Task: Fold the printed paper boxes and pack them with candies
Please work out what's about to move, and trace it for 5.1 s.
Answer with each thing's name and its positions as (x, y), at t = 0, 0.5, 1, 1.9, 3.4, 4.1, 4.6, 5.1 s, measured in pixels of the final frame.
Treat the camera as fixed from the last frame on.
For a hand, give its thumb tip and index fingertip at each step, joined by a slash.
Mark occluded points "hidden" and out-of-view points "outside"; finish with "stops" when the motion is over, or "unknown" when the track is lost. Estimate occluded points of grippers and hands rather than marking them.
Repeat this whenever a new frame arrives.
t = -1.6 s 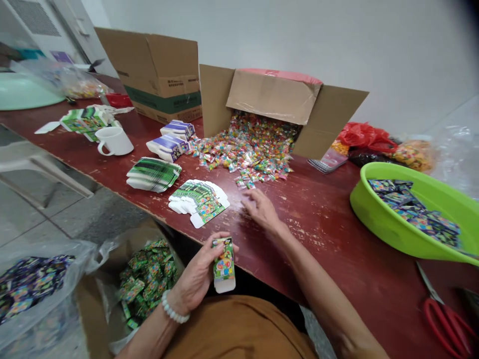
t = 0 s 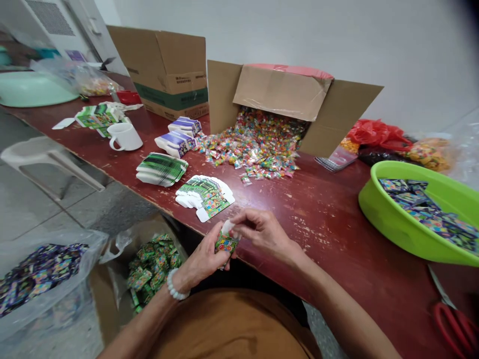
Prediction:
green printed paper box: (215, 203) (215, 203) (215, 203) (215, 203) (217, 230) (226, 243) (223, 240) (219, 232)
left hand: (232, 253)/(236, 233) (226, 227)/(237, 233) (221, 216)/(238, 218) (215, 219)/(227, 215) (216, 225)/(227, 226) (224, 261)/(247, 250) (233, 253)/(244, 258) (222, 226)/(234, 230)
right hand: (234, 227)/(230, 227) (229, 232)/(227, 222) (229, 233)/(228, 238) (224, 262)/(213, 226) (231, 206)/(232, 206) (236, 211)/(235, 209) (231, 236)/(229, 230) (251, 226)/(255, 226)

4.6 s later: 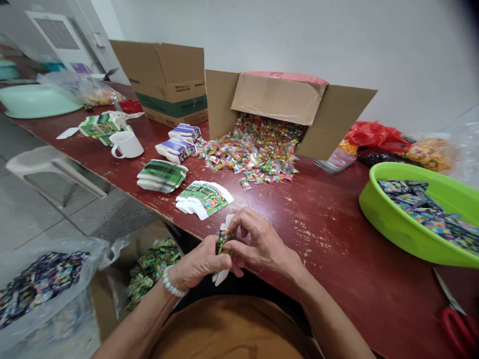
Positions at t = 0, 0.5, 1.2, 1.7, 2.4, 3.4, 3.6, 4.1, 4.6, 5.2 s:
green printed paper box: (222, 246) (219, 238) (224, 251) (221, 240) (229, 237) (227, 254) (227, 253) (227, 253) (224, 252) (217, 247)
green printed paper box: hidden (245, 255) hidden hidden (269, 246) stops
left hand: (232, 260)/(244, 265) (222, 232)/(233, 236) (234, 253)/(245, 264) (239, 244)/(237, 245) (230, 235)/(222, 217) (228, 230)/(237, 222) (228, 226)/(237, 218) (229, 228)/(237, 219) (227, 227)/(236, 218) (221, 224)/(231, 220)
right hand: (231, 242)/(229, 236) (250, 232)/(255, 232) (236, 242)/(233, 238) (231, 233)/(232, 219) (236, 225)/(235, 218) (237, 232)/(235, 236) (236, 233)/(237, 237) (234, 231)/(237, 234) (230, 229)/(235, 233) (228, 227)/(230, 233)

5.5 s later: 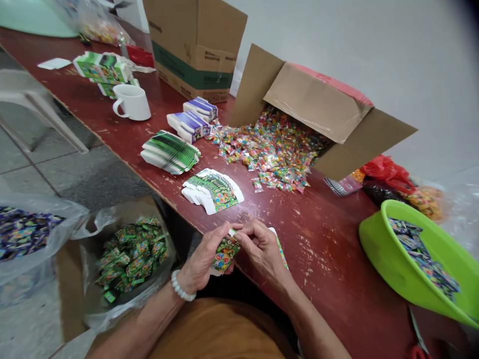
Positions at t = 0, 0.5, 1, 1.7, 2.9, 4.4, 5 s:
green printed paper box: (225, 253) (221, 250) (220, 251) (182, 276) (230, 254) (220, 254) hidden
small wrapped candy: (257, 184) (257, 184) (257, 184) (268, 194) hidden hidden hidden
left hand: (229, 224)/(242, 226) (224, 221)/(239, 222) (223, 224)/(228, 218) (191, 281)/(195, 273) (241, 250)/(242, 242) (225, 225)/(235, 218) (160, 228)/(160, 223)
right hand: (238, 235)/(240, 244) (232, 231)/(232, 237) (232, 222)/(228, 213) (269, 195)/(263, 192) (241, 241)/(240, 232) (216, 281)/(223, 232) (235, 287)/(246, 238)

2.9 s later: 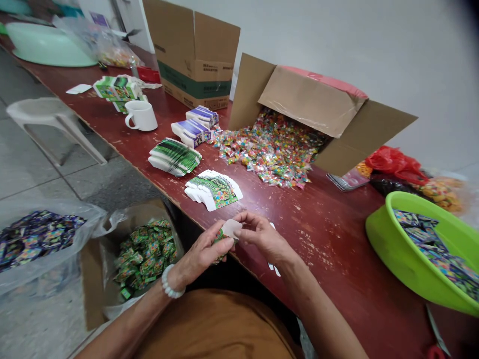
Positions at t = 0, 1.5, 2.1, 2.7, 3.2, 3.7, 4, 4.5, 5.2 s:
green printed paper box: (274, 254) (274, 254) (274, 254) (241, 248) (232, 244) (233, 250) (235, 253) (231, 244) (236, 244)
left hand: (233, 238)/(237, 233) (221, 218)/(231, 212) (164, 223)/(166, 219) (248, 257)/(260, 257) (245, 255)/(245, 261) (247, 275)/(244, 272) (252, 273)/(253, 267) (252, 256)/(246, 258) (243, 245)/(237, 223)
right hand: (233, 230)/(234, 224) (213, 269)/(219, 224) (233, 276)/(242, 231) (248, 273)/(245, 255) (241, 262)/(243, 238) (248, 253)/(246, 250) (249, 259)/(249, 260) (247, 248)/(247, 232) (249, 234)/(251, 226)

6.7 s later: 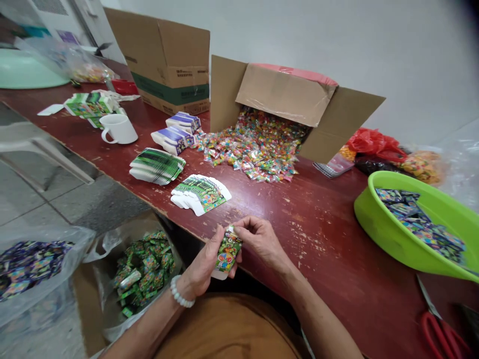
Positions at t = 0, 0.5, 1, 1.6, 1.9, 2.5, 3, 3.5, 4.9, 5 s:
green printed paper box: (228, 252) (223, 254) (201, 279) (201, 252) (207, 247) (212, 246) (215, 255) (213, 254) hidden hidden
orange wrapped candy: hidden hidden (251, 176) (244, 202) (234, 218) hidden hidden hidden hidden hidden
left hand: (224, 226)/(241, 252) (224, 227)/(235, 225) (203, 271)/(206, 255) (209, 251)/(212, 242) (217, 246)/(218, 237) (214, 222)/(226, 232) (216, 225)/(228, 229) (213, 223)/(230, 221) (156, 235)/(150, 226) (169, 230)/(163, 217)
right hand: (232, 229)/(234, 233) (229, 240)/(224, 235) (253, 185)/(254, 177) (250, 205)/(248, 206) (241, 217)/(240, 223) (235, 219)/(235, 215) (224, 234)/(221, 236) (218, 231)/(223, 239) (216, 203)/(229, 195) (218, 201)/(229, 195)

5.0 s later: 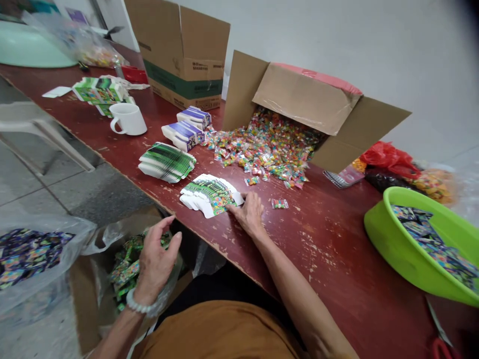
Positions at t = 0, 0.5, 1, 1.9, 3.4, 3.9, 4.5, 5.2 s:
green printed paper box: (222, 200) (224, 243) (242, 268) (242, 274) (250, 262) (247, 266) (243, 262) (237, 287)
left hand: (180, 232)/(174, 217) (217, 229)/(223, 224) (242, 277)/(257, 268) (252, 274)/(253, 284) (247, 243)/(243, 240) (245, 240)/(240, 227) (236, 228)/(253, 234) (243, 261)/(245, 251)
right hand: (230, 204)/(240, 198) (243, 218)/(245, 218) (249, 228)/(245, 224) (252, 265)/(250, 255) (253, 235)/(254, 232) (251, 237)/(250, 239) (246, 234)/(243, 237) (271, 209)/(269, 203)

